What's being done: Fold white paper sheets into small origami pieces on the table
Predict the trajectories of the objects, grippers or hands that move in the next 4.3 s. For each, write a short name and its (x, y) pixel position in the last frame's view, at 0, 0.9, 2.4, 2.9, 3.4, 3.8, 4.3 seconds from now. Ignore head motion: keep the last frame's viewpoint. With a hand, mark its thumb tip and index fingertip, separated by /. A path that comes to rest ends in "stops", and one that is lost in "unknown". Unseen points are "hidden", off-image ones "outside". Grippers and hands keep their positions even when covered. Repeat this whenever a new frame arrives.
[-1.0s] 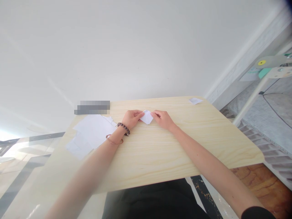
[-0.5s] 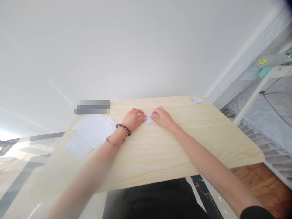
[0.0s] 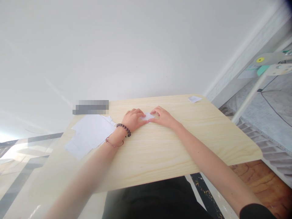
left hand: (148, 122)/(146, 117) (145, 118)/(145, 119) (144, 116)/(143, 116) (143, 116)/(144, 117) (143, 116)/(143, 115) (145, 116)/(143, 115) (145, 115)/(143, 112)
right hand: (151, 121)/(151, 115) (152, 117)/(150, 118) (151, 116)/(150, 116) stops

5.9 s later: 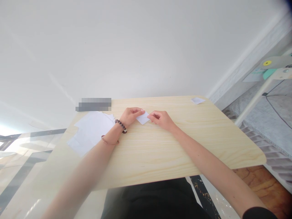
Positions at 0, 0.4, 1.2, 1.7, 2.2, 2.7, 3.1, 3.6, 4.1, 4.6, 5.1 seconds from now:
small folded white origami paper: (143, 117) (145, 116) (146, 118) (146, 114) (145, 111) (146, 112) (146, 113) (148, 112) (149, 111) (148, 113) (149, 115)
right hand: (150, 117)/(150, 121) (151, 114)/(152, 119) (153, 113)/(151, 116) (152, 116)/(151, 116) (152, 116)/(151, 116) (151, 118)/(150, 117) (152, 118)/(151, 118) (152, 114)/(152, 117) (154, 112)/(153, 112) (153, 116)/(151, 117) (154, 115)/(153, 117)

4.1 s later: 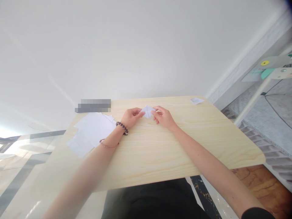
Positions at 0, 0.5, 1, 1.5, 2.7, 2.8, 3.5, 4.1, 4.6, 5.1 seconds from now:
right hand: (153, 112)/(152, 112) (153, 117)/(151, 118) (153, 115)/(152, 117) (153, 115)/(154, 117) (153, 116)/(153, 115) (153, 116)/(153, 116) (153, 119)/(151, 116) (152, 116)/(149, 117) stops

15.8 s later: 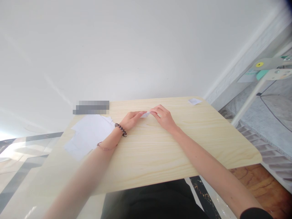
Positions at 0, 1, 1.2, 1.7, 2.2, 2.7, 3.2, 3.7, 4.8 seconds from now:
left hand: (144, 114)/(148, 113) (147, 121)/(147, 114) (148, 121)/(147, 114) (148, 120)/(147, 115) (148, 119)/(147, 113) (147, 119)/(147, 110) (146, 117)/(144, 113) (145, 117)/(141, 121) (146, 116)/(141, 119)
right hand: (153, 113)/(150, 112) (149, 118)/(149, 112) (149, 119)/(149, 113) (149, 119)/(148, 113) (150, 117)/(148, 113) (151, 117)/(149, 113) (151, 116)/(149, 112) (148, 117)/(146, 111) (151, 117)/(148, 114)

